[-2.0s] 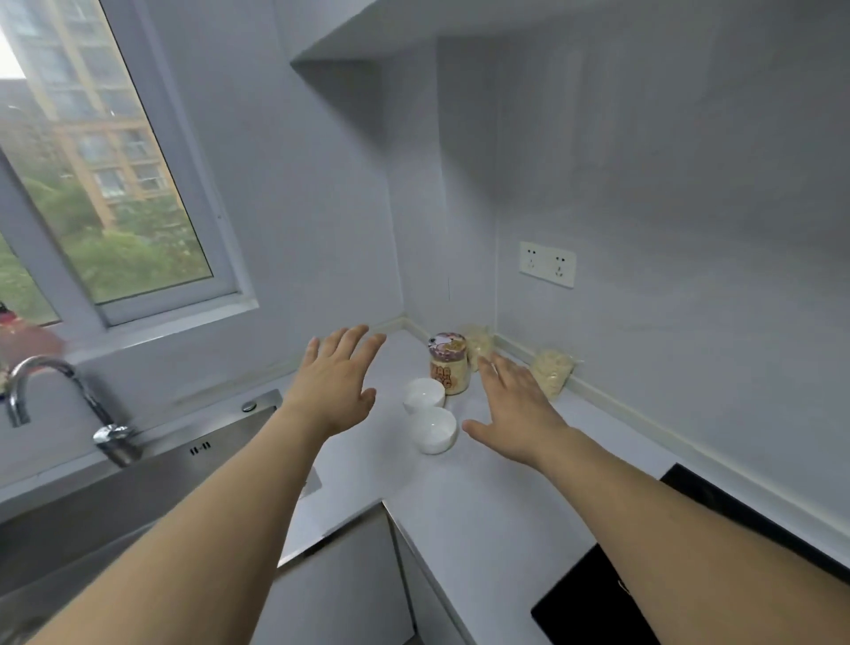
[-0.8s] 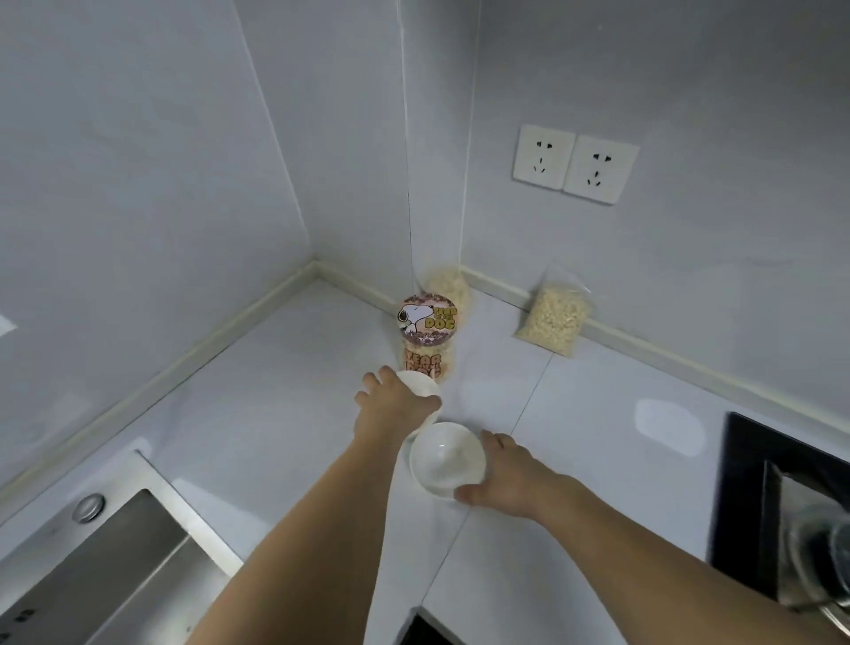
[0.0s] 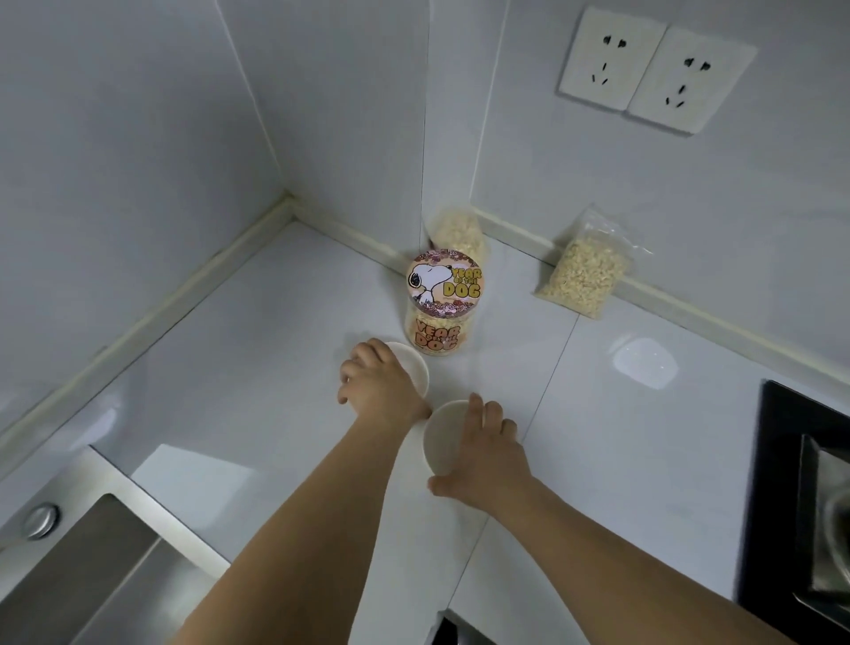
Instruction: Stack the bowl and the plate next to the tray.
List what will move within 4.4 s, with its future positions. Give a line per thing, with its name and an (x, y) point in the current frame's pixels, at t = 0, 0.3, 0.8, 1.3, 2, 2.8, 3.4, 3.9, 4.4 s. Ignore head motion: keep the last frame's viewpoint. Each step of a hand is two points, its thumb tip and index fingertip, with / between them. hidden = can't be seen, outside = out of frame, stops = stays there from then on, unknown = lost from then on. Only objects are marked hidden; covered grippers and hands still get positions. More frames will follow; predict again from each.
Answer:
small white bowl: (397, 372) (396, 366) (542, 447) outside hidden hidden hidden hidden outside
small white bowl: (458, 439) (465, 441) (671, 531) outside hidden hidden hidden outside outside
left hand: (424, 408)/(364, 342) (421, 406)/(372, 332) (564, 506)/(539, 400) outside unknown
right hand: (428, 478)/(474, 389) (442, 485)/(471, 392) (640, 590)/(697, 478) outside unknown

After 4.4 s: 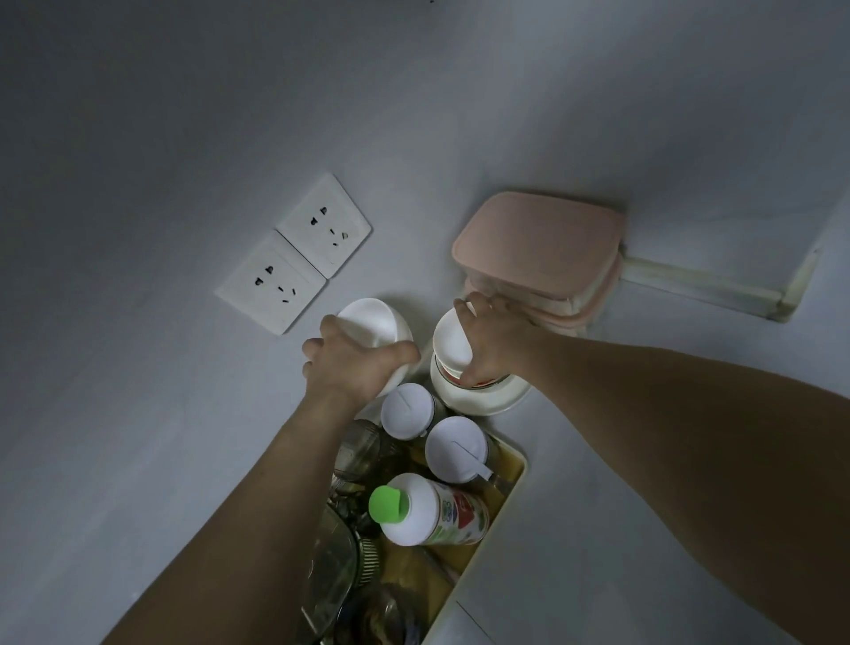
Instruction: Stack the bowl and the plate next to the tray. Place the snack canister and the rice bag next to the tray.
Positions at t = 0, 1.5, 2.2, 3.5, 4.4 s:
small white bowl: (372, 334) (480, 320) (495, 397) hidden hidden
small white bowl: (465, 342) (492, 357) hidden hidden hidden
left hand: (415, 349)/(343, 317) (520, 341)/(440, 296) (193, 476)/(66, 386) unknown
right hand: (454, 382)/(457, 297) (547, 414)/(566, 321) (358, 492)/(344, 349) unknown

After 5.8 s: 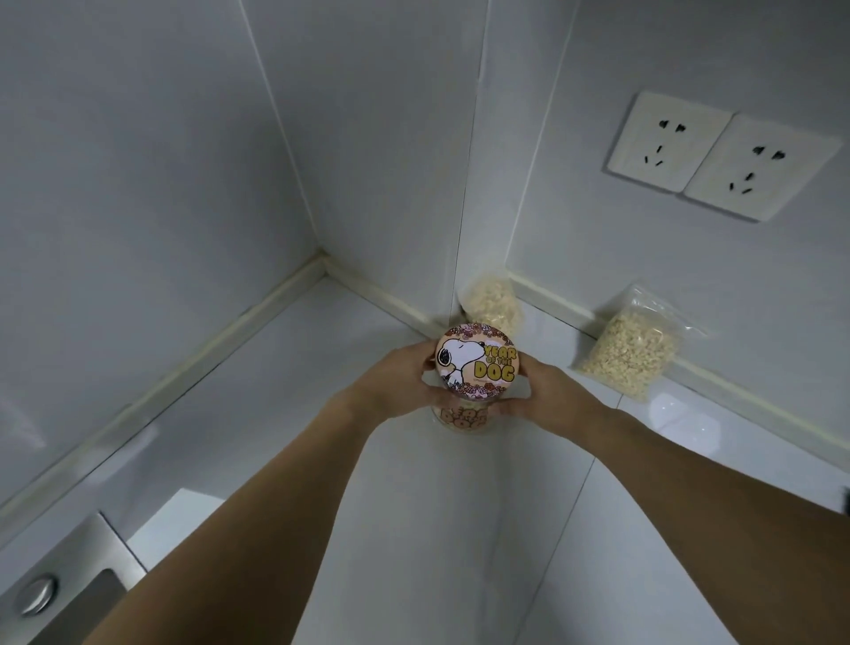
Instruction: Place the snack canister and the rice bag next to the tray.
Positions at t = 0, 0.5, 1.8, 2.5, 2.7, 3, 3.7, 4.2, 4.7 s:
Snoopy snack canister: (471, 375) (472, 375) outside hidden hidden hidden hidden hidden hidden
left hand: (454, 403)/(459, 355) (458, 406)/(459, 349) outside unknown
right hand: (489, 408)/(489, 354) (488, 404)/(490, 351) outside unknown

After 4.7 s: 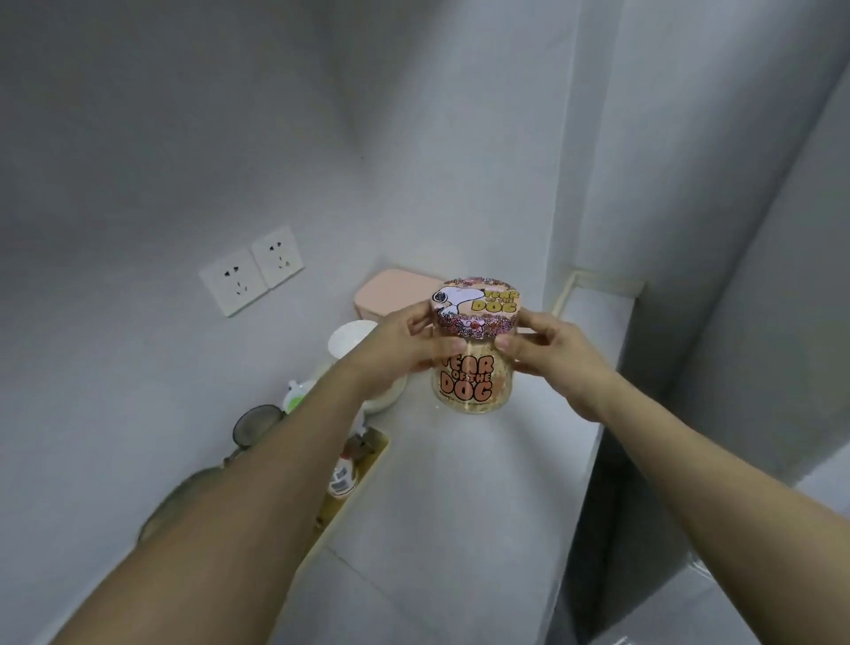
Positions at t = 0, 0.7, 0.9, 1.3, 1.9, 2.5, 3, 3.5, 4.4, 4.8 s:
left hand: (464, 347)/(464, 308) (471, 359)/(467, 330) (474, 357)/(468, 329) (478, 358)/(471, 326) (474, 349)/(467, 322) (474, 347)/(468, 324) (470, 342)/(461, 316) (428, 342)/(401, 306) outside unknown
right hand: (496, 341)/(489, 315) (485, 357)/(485, 340) (487, 349)/(488, 329) (498, 320)/(491, 327) (495, 314)/(487, 315) (496, 312)/(489, 313) (519, 325)/(522, 325) (488, 336)/(494, 314) outside unknown

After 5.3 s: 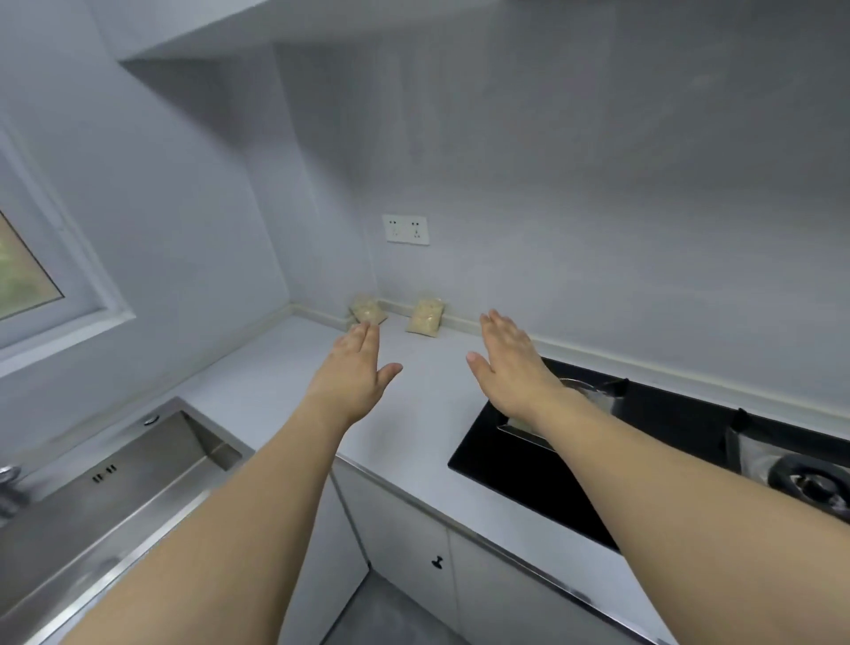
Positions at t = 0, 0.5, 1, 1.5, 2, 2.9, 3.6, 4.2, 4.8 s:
clear zip bag of grain: (368, 311) (368, 311) (368, 311) (368, 311) (368, 311) (369, 312) (375, 310) (411, 312) (611, 399)
clear zip bag of grain: (425, 317) (425, 317) (425, 317) (425, 317) (425, 317) (421, 314) (408, 311) (459, 307) (694, 432)
left hand: (396, 357)/(372, 318) (358, 321)/(339, 294) (342, 300)/(322, 289) (336, 290)/(339, 292) (348, 300)/(351, 307) (349, 291)/(352, 298) (358, 293)/(361, 296) (391, 277)/(395, 277) (589, 324)/(597, 333)
right hand: (473, 349)/(485, 310) (427, 310)/(438, 284) (402, 294)/(413, 279) (418, 291)/(417, 293) (425, 295)/(435, 304) (426, 297)/(430, 295) (412, 291)/(411, 295) (474, 279)/(468, 278) (769, 398)/(766, 391)

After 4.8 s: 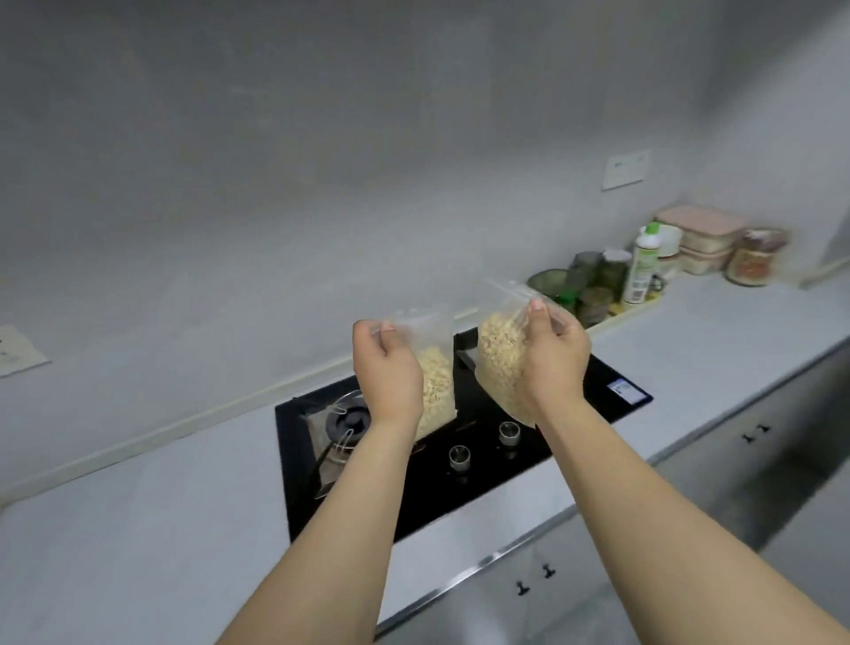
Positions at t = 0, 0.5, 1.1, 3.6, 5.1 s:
clear zip bag of grain: (426, 380) (646, 369) (715, 285) (684, 275) (688, 269)
clear zip bag of grain: (506, 359) (755, 373) (788, 297) (718, 261) (719, 262)
left hand: (383, 324)/(395, 328) (634, 293)/(647, 296) (720, 232)/(721, 237) (680, 240)/(677, 245) (677, 223)/(671, 229)
right hand: (536, 301)/(529, 298) (830, 318)/(807, 319) (835, 256)/(820, 258) (728, 240)/(724, 242) (729, 235)/(727, 237)

